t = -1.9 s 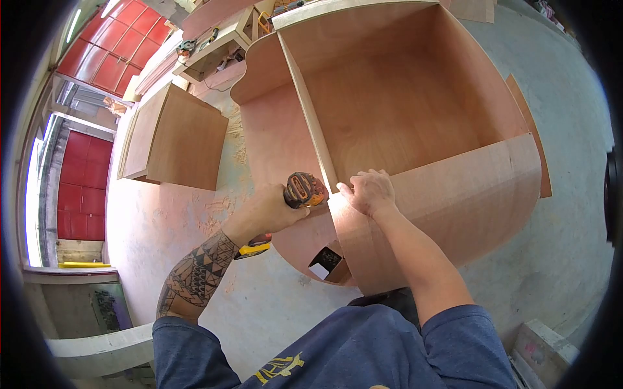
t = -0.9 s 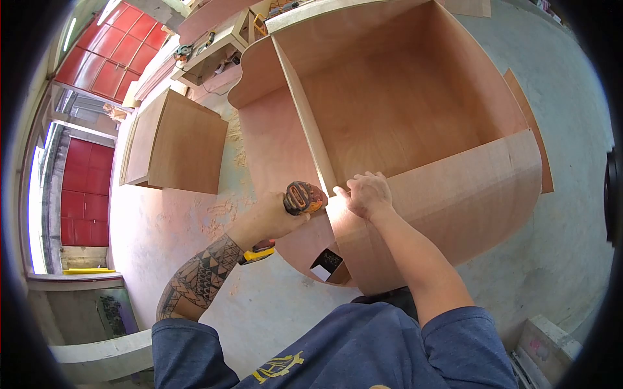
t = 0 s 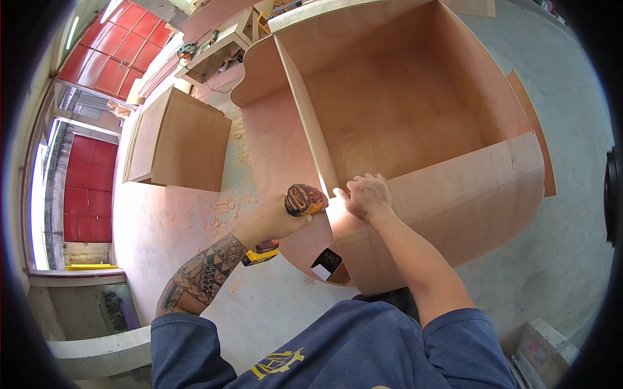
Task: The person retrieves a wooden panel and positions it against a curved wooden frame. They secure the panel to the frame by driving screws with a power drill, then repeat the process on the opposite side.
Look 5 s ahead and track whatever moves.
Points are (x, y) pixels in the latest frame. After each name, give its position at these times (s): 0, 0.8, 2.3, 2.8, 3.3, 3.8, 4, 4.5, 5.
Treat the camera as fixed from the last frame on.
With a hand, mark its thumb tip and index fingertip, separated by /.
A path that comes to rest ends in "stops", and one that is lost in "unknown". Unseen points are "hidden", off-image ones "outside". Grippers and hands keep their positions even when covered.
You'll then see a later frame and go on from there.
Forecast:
red and yellow cordless drill: (302, 203) (300, 205) (306, 307) (351, 214) (348, 225) stops
left hand: (309, 221)/(304, 205) (312, 217)/(304, 206) (321, 305)/(314, 298) (372, 223)/(358, 208) (344, 258)/(321, 235) (332, 268)/(332, 259) (336, 257)/(337, 252) (342, 243)/(342, 237) (314, 251)/(314, 245)
right hand: (339, 190)/(353, 194) (340, 191)/(354, 195) (366, 217)/(374, 193) (441, 305)/(448, 299) (441, 238)/(451, 217) (427, 214)/(436, 187) (419, 214)/(432, 183) (411, 217)/(429, 186) (409, 216)/(426, 184)

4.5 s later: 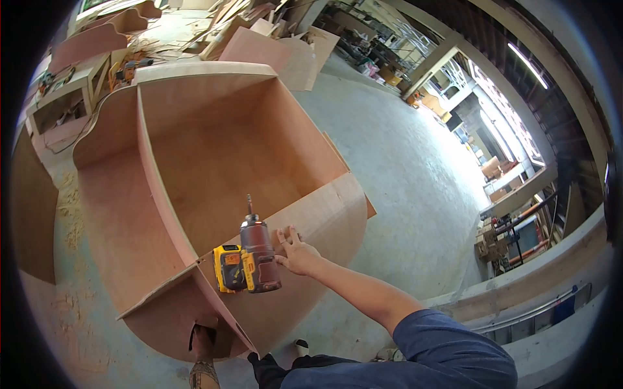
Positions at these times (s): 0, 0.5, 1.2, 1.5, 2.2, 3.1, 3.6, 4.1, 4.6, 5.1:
red and yellow cordless drill: (249, 261) (249, 261) (249, 261) (249, 261) (249, 261) (316, 283) (367, 266) (364, 266) (326, 261) (297, 225)
small black screw: hidden hidden hidden hidden hidden hidden (361, 237) (350, 238) (319, 213) (308, 206)
left hand: (208, 315)/(204, 310) (185, 332)/(181, 326) (202, 333)/(200, 329) (227, 345)/(223, 345) (325, 312)/(316, 309) (324, 283)/(314, 275) (376, 262)/(365, 260) (372, 259)/(359, 255) (334, 254)/(328, 252) (309, 222)/(301, 224)
right hand: (275, 258)/(281, 229) (272, 259)/(277, 229) (295, 269)/(296, 245) (334, 326)/(329, 327) (362, 297)/(359, 301) (372, 255)/(367, 258) (362, 228)/(361, 232) (351, 228)/(350, 232) (306, 198)/(305, 197) (295, 201)/(299, 202)

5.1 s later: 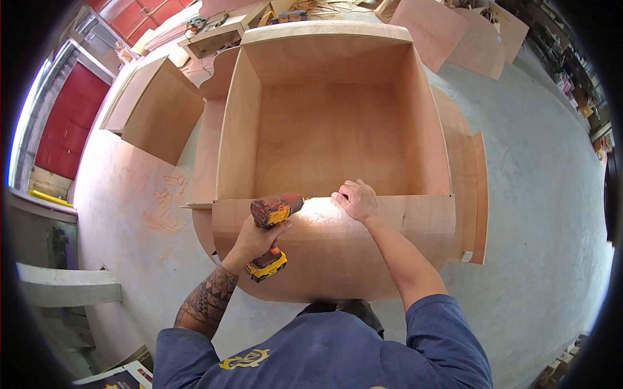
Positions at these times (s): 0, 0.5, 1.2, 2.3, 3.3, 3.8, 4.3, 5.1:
red and yellow cordless drill: (274, 220) (291, 207) (292, 208) (316, 193) (313, 194) (311, 196) (312, 196) (292, 223)
small black screw: (318, 209) (329, 198) (329, 198) hidden hidden hidden hidden (329, 199)
left hand: (288, 224)/(281, 222) (303, 214)/(293, 209) (304, 218)/(293, 209) (321, 211)/(306, 199) (320, 213)/(308, 200) (317, 212)/(309, 200) (319, 210)/(306, 206) (306, 228)/(296, 232)
right hand: (334, 196)/(344, 199) (335, 196)/(343, 200) (335, 195)/(342, 199) (337, 198)/(333, 198) (342, 194)/(342, 191) stops

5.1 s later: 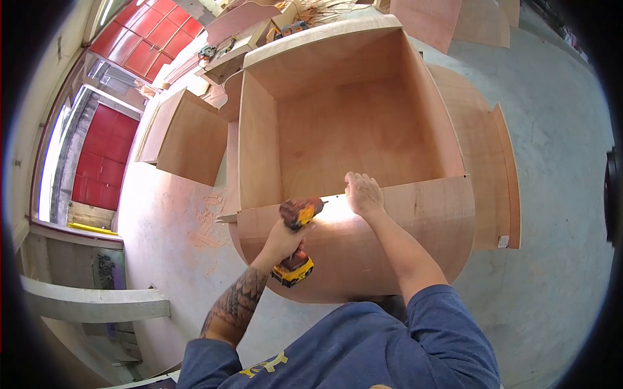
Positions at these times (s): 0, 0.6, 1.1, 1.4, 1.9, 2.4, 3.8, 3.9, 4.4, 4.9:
red and yellow cordless drill: (299, 222) (260, 211) (262, 207) (250, 217) (253, 222) (253, 222) (253, 222) (253, 222) (266, 247) (295, 313)
left hand: (313, 225)/(305, 230) (268, 214)/(265, 209) (274, 215)/(273, 209) (264, 240)/(251, 222) unknown
right hand: (349, 187)/(350, 183) (392, 240)/(391, 232) (404, 284)/(403, 278) (468, 270)/(465, 257) unknown

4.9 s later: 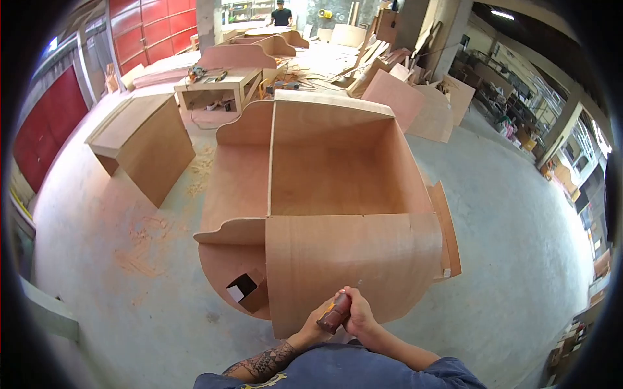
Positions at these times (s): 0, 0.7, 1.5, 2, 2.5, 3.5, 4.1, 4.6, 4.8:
red and yellow cordless drill: (335, 314) (410, 317) (425, 295) (445, 277) (434, 265) (435, 262) (436, 260) (439, 258) (433, 261)
small black screw: hidden hidden (430, 281) (449, 256) (428, 245) (423, 247) (436, 241) (439, 240) (434, 242)
left hand: (343, 320)/(340, 300) (424, 325)/(420, 313) (445, 300)/(437, 290) (461, 273)/(454, 272) (447, 259)/(442, 258) (449, 257)/(442, 258) (449, 255)/(443, 255) (453, 253)/(443, 250) (448, 257)/(437, 254)
right hand: (349, 286)/(342, 289) (421, 305)/(419, 303) (446, 269)/(442, 270) (459, 248)/(456, 249) (436, 246)/(434, 244) (433, 247)/(429, 244) (437, 248)/(435, 246) stops

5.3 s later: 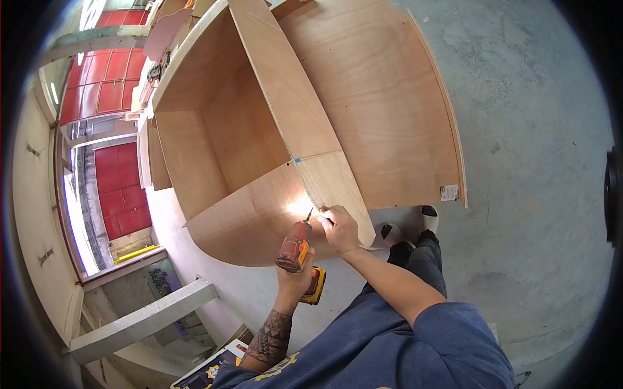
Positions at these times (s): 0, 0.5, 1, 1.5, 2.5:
red and yellow cordless drill: (297, 251) (298, 249) (299, 248) (301, 247) (305, 276)
left hand: (312, 252)/(297, 241) (313, 250)/(301, 241) (314, 248)/(304, 241) (312, 244)/(309, 248) (316, 274)/(312, 273)
right hand: (320, 218)/(323, 215) (322, 219)/(322, 217) (323, 220)/(323, 217) (323, 219)/(324, 217) (321, 217)/(318, 203)

